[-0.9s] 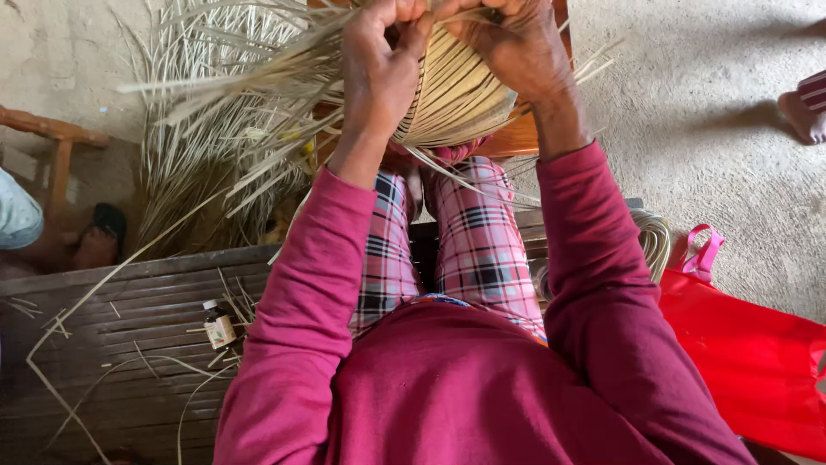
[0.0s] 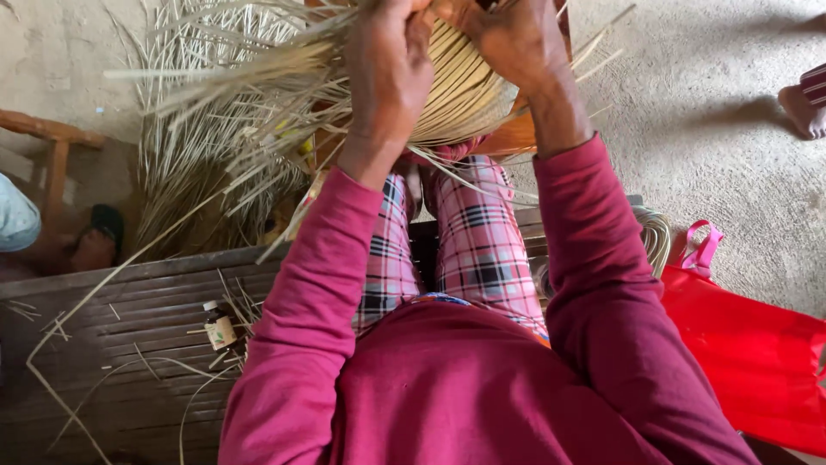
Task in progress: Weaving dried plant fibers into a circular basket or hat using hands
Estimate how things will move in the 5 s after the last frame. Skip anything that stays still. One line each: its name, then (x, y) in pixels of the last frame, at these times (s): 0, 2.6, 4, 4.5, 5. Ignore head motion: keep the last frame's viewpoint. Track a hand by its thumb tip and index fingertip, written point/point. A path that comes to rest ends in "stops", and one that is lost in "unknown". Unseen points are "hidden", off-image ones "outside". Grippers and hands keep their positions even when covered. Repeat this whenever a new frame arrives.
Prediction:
left hand: (429, 18)/(428, 8) outside/(406, 19) outside (439, 3)/(425, 7) outside
right hand: outside/(469, 10) (484, 18)/(488, 24) unknown

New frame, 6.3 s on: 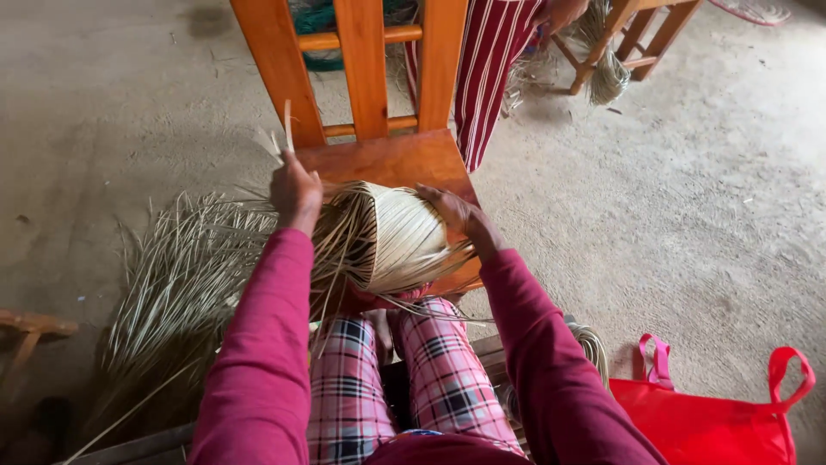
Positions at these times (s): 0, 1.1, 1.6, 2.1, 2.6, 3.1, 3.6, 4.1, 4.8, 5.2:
partly woven straw basket: (391, 238) (399, 244) (402, 220) (394, 238) (378, 238) (366, 246) (358, 250) (364, 247) stops
left hand: (302, 163)/(289, 153) (382, 193)/(375, 187) (388, 224)/(383, 207) (388, 268)/(392, 233) (361, 261)/(355, 226) (349, 288)/(329, 268) (342, 278)/(342, 274) (347, 274)/(342, 275) stops
right hand: (418, 184)/(411, 182) (442, 198)/(425, 198) (463, 201)/(441, 183) (452, 233)/(443, 203) (428, 235)/(422, 206) (481, 168)/(494, 150) (339, 271)/(343, 266) (341, 274)/(342, 268) (339, 279)/(338, 271) (350, 271)/(327, 273)

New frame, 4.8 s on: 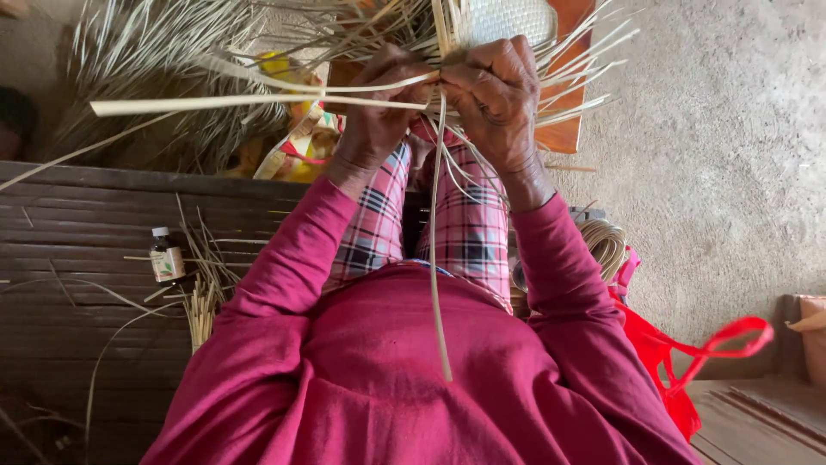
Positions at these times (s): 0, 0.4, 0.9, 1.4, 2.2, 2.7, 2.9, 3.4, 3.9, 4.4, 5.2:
partly woven straw basket: (488, 54) (485, 50) (478, 61) (487, 51) (487, 54) (493, 56) (486, 59) (466, 34) (512, 39) (510, 35) (519, 38)
left hand: (428, 80)/(436, 74) (436, 71)/(432, 77) (436, 78)/(440, 76) (434, 69)/(444, 65) (449, 63)/(444, 51) (444, 62)/(446, 57) (447, 60)/(444, 61) (416, 75)/(409, 68) (471, 59)/(453, 62) (454, 55)/(444, 47) (487, 54)/(462, 37)
right hand: (438, 79)/(440, 68) (453, 74)/(427, 64) (468, 65)/(478, 75) (452, 67)/(458, 70) (493, 38)/(499, 35) (474, 36)/(473, 41) (499, 37)/(498, 52) (443, 77)/(432, 69) (477, 26)/(480, 10) (462, 53)/(457, 29) (499, 51)/(479, 27)

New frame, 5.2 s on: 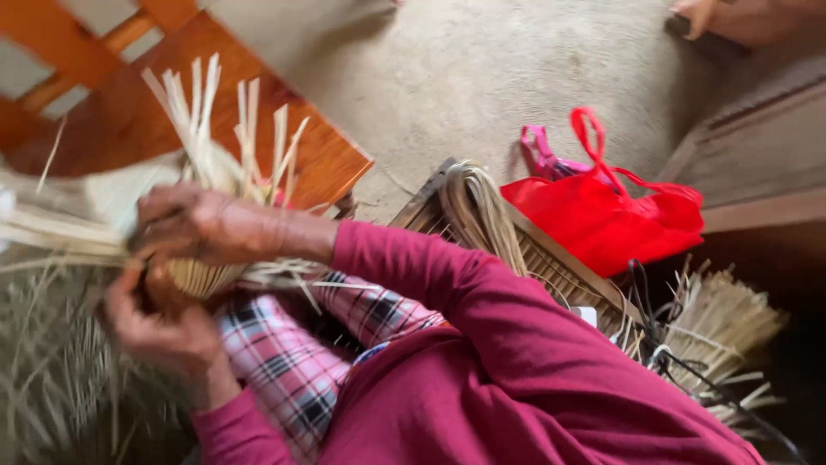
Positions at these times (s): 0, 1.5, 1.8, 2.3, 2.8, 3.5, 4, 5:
partly woven straw basket: (174, 220) (203, 205) (178, 226) (181, 220) (186, 227) (157, 240) (146, 230) (145, 220)
left hand: (158, 262)/(145, 257) (153, 247)/(149, 247) (143, 253)/(143, 247) (149, 237)/(149, 237) (157, 246)/(133, 239) (144, 260)/(131, 258) (141, 267)/(139, 272) (134, 240)/(135, 241)
right hand: (156, 257)/(138, 249) (241, 141)/(238, 141) (119, 262)/(128, 246) (129, 241)/(125, 235) (150, 222)/(158, 223) (136, 243)/(125, 250) (132, 239)/(127, 244) (134, 235)/(123, 249)

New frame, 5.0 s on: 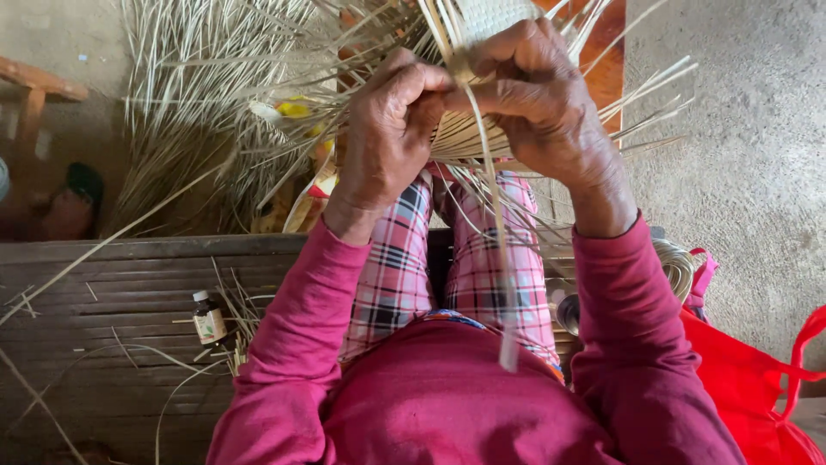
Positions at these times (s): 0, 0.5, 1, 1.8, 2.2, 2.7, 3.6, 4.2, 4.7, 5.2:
partly woven straw basket: (488, 84) (487, 94) (490, 87) (496, 88) (492, 105) (499, 95) (490, 96) (493, 102) (507, 101) (493, 104)
left hand: (451, 91)/(449, 91) (458, 99)/(451, 89) (449, 87)/(448, 86) (453, 72)/(439, 63) (451, 78)/(448, 70) (465, 59)/(445, 60) (462, 53)/(443, 47) (466, 60)/(462, 56) (461, 42)/(459, 37) (455, 41)/(460, 44)
right hand: (468, 90)/(449, 95) (471, 76)/(480, 73) (491, 59)/(482, 55) (535, 35)/(524, 38) (475, 63)/(453, 65) (538, 23)/(534, 14) (525, 25)/(518, 15) (488, 33)/(499, 58) (476, 38)/(480, 39) (486, 25)/(481, 23)

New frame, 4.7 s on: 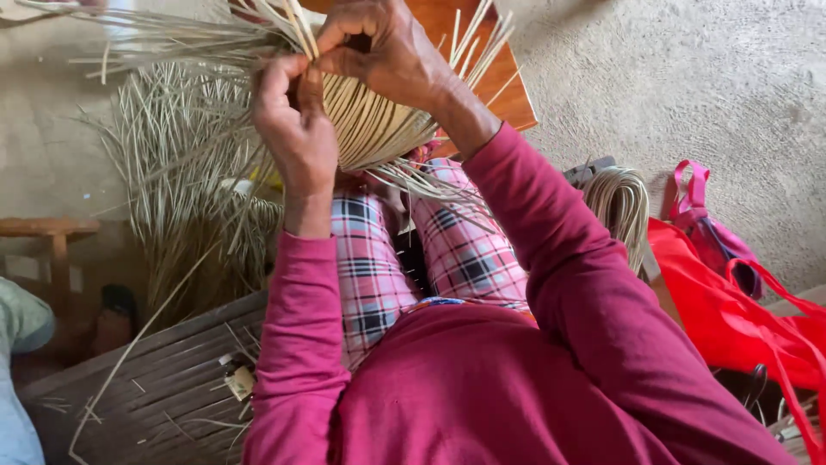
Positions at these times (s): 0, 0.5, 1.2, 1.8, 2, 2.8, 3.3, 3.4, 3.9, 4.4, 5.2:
left hand: (313, 71)/(308, 67) (309, 71)/(311, 73) (311, 59)/(314, 61) (309, 61)/(306, 70) (320, 67)/(305, 55) (319, 62)/(317, 61) (311, 49)/(310, 49) (317, 47)/(314, 44) (301, 50)/(301, 74) (315, 41)/(309, 30) (308, 37)/(306, 33)
right hand: (312, 65)/(314, 64) (332, 49)/(329, 49) (309, 56)/(293, 62) (345, 37)/(354, 34) (331, 36)/(317, 37) (324, 36)/(347, 45) (312, 46)/(305, 44) (313, 45)/(304, 48) (320, 25)/(339, 32) (309, 36)/(305, 36) (315, 21)/(316, 26)

